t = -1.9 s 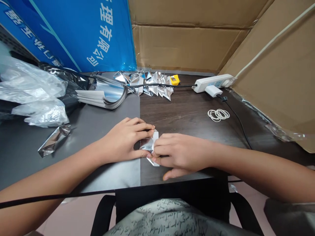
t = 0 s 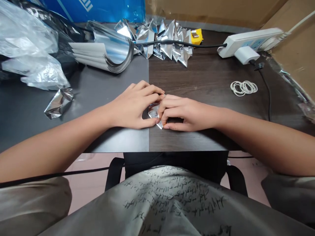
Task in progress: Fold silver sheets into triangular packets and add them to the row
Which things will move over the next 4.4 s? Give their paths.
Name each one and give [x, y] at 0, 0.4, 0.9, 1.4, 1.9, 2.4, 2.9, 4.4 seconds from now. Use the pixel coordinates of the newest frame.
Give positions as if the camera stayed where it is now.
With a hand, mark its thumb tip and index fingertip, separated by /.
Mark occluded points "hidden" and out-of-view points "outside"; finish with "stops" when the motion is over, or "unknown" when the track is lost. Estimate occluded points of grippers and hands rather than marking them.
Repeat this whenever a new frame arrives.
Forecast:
left hand: [159, 122]/[163, 104] [159, 122]/[161, 106] [160, 124]/[162, 106] [161, 125]/[161, 107] [157, 122]/[160, 105] [161, 126]/[163, 105] [159, 128]/[166, 102] [146, 122]/[145, 117]
right hand: [164, 127]/[164, 126] [165, 127]/[165, 127] [163, 126]/[164, 126] [162, 126]/[164, 125] [165, 132]/[167, 129] [166, 134]/[168, 131] [172, 106]/[168, 106] [176, 107]/[169, 110]

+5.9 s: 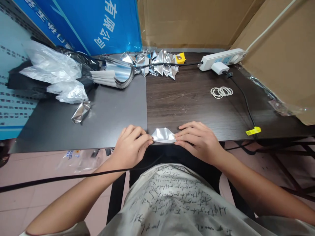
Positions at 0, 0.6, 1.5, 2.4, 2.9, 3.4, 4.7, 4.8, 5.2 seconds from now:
folded silver foil packet: [163, 135] [163, 133] [160, 132] [165, 104] [164, 73] [163, 67] [166, 69] [166, 69] [165, 65]
left hand: [150, 138]/[150, 140] [151, 138]/[147, 140] [148, 134]/[145, 135] [150, 106]/[154, 106] [160, 76]/[155, 78] [165, 66]/[162, 70] [164, 70]/[164, 69] [165, 70]/[163, 68] [167, 67]/[163, 60]
right hand: [176, 140]/[176, 141] [175, 137]/[178, 139] [173, 134]/[179, 134] [171, 108]/[170, 105] [165, 70]/[169, 79] [168, 60]/[165, 61] [167, 63]/[166, 65] [167, 64]/[166, 65] [167, 65]/[164, 64]

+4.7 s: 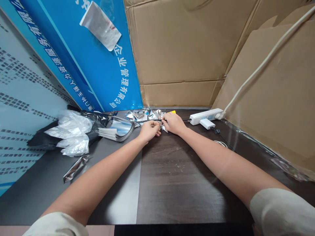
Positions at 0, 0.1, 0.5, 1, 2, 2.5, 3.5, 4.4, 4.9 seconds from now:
silver sheet with white backing: hidden hidden hidden hidden hidden [113, 129] [162, 146] [169, 154] [168, 149]
left hand: [160, 126]/[160, 126] [161, 126]/[159, 125] [163, 124]/[159, 119] [162, 124]/[159, 122] [109, 133]/[117, 128] [115, 126]/[114, 123] [154, 143]/[149, 136] [155, 167]/[162, 153] [157, 157]/[158, 151]
right hand: [163, 121]/[163, 121] [162, 121]/[162, 121] [163, 121]/[160, 120] [162, 122]/[160, 120] [163, 120]/[162, 119] [164, 120]/[162, 121] [163, 141]/[168, 137] [172, 147]/[169, 140] [172, 139]/[171, 138]

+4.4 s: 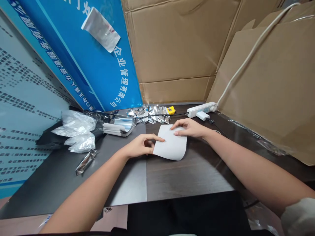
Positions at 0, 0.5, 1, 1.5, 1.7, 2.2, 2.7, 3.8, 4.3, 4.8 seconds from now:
silver sheet with white backing: [171, 142] [170, 137] [158, 128] [159, 127] [158, 126] [160, 129] [163, 134] [161, 147] stops
left hand: [160, 153]/[165, 142] [162, 143]/[161, 140] [152, 126]/[151, 132] [155, 129]/[146, 122] [156, 130]/[151, 130] [163, 134]/[158, 134] [164, 137]/[157, 138] [157, 134]/[156, 139] stops
right hand: [173, 135]/[170, 131] [173, 128]/[171, 129] [168, 142]/[169, 112] [163, 132]/[171, 111] [165, 129]/[172, 112] [163, 129]/[167, 128] [163, 129]/[169, 127] [158, 143]/[162, 136] stops

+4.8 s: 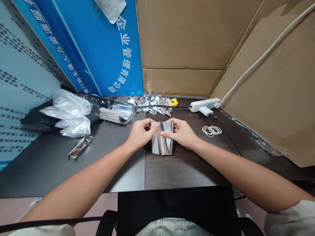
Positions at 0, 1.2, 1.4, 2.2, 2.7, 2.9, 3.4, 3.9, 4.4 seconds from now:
silver sheet with white backing: [162, 138] [162, 138] [160, 134] [157, 133] [156, 139] [157, 140] [157, 141] stops
left hand: [160, 125]/[158, 128] [160, 125]/[157, 128] [157, 122]/[154, 125] [150, 123]/[149, 126] [152, 127]/[150, 123] [160, 141]/[156, 135] [158, 148]/[157, 135] [152, 146]/[157, 131] [153, 143]/[158, 130]
right hand: [160, 135]/[164, 128] [167, 120]/[171, 130] [163, 127]/[168, 134] [160, 139]/[159, 131] [161, 142]/[156, 131] [161, 143]/[156, 130] [160, 147]/[156, 130] [162, 146]/[156, 131] [161, 146]/[152, 136]

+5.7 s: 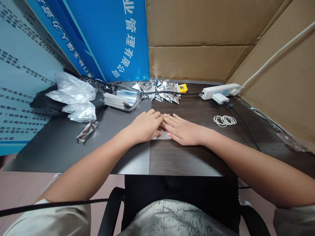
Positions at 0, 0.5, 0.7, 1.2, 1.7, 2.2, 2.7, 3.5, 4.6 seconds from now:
silver sheet with white backing: [162, 132] [162, 129] [163, 129] [163, 128] [163, 127] [164, 127] [163, 127] [166, 130] [169, 124]
left hand: [160, 133]/[161, 124] [160, 133]/[158, 132] [160, 134]/[158, 135] [160, 134]/[158, 133] [159, 134]/[158, 133] [160, 134]/[157, 133] [160, 134]/[157, 133] [162, 131]/[164, 127] [163, 130]/[160, 126]
right hand: [166, 135]/[159, 123] [166, 135]/[160, 119] [167, 133]/[161, 119] [171, 129]/[164, 114] [179, 143]/[166, 127] [180, 142]/[175, 141] [171, 122]/[169, 121] [168, 122]/[164, 120] [172, 124]/[175, 123]

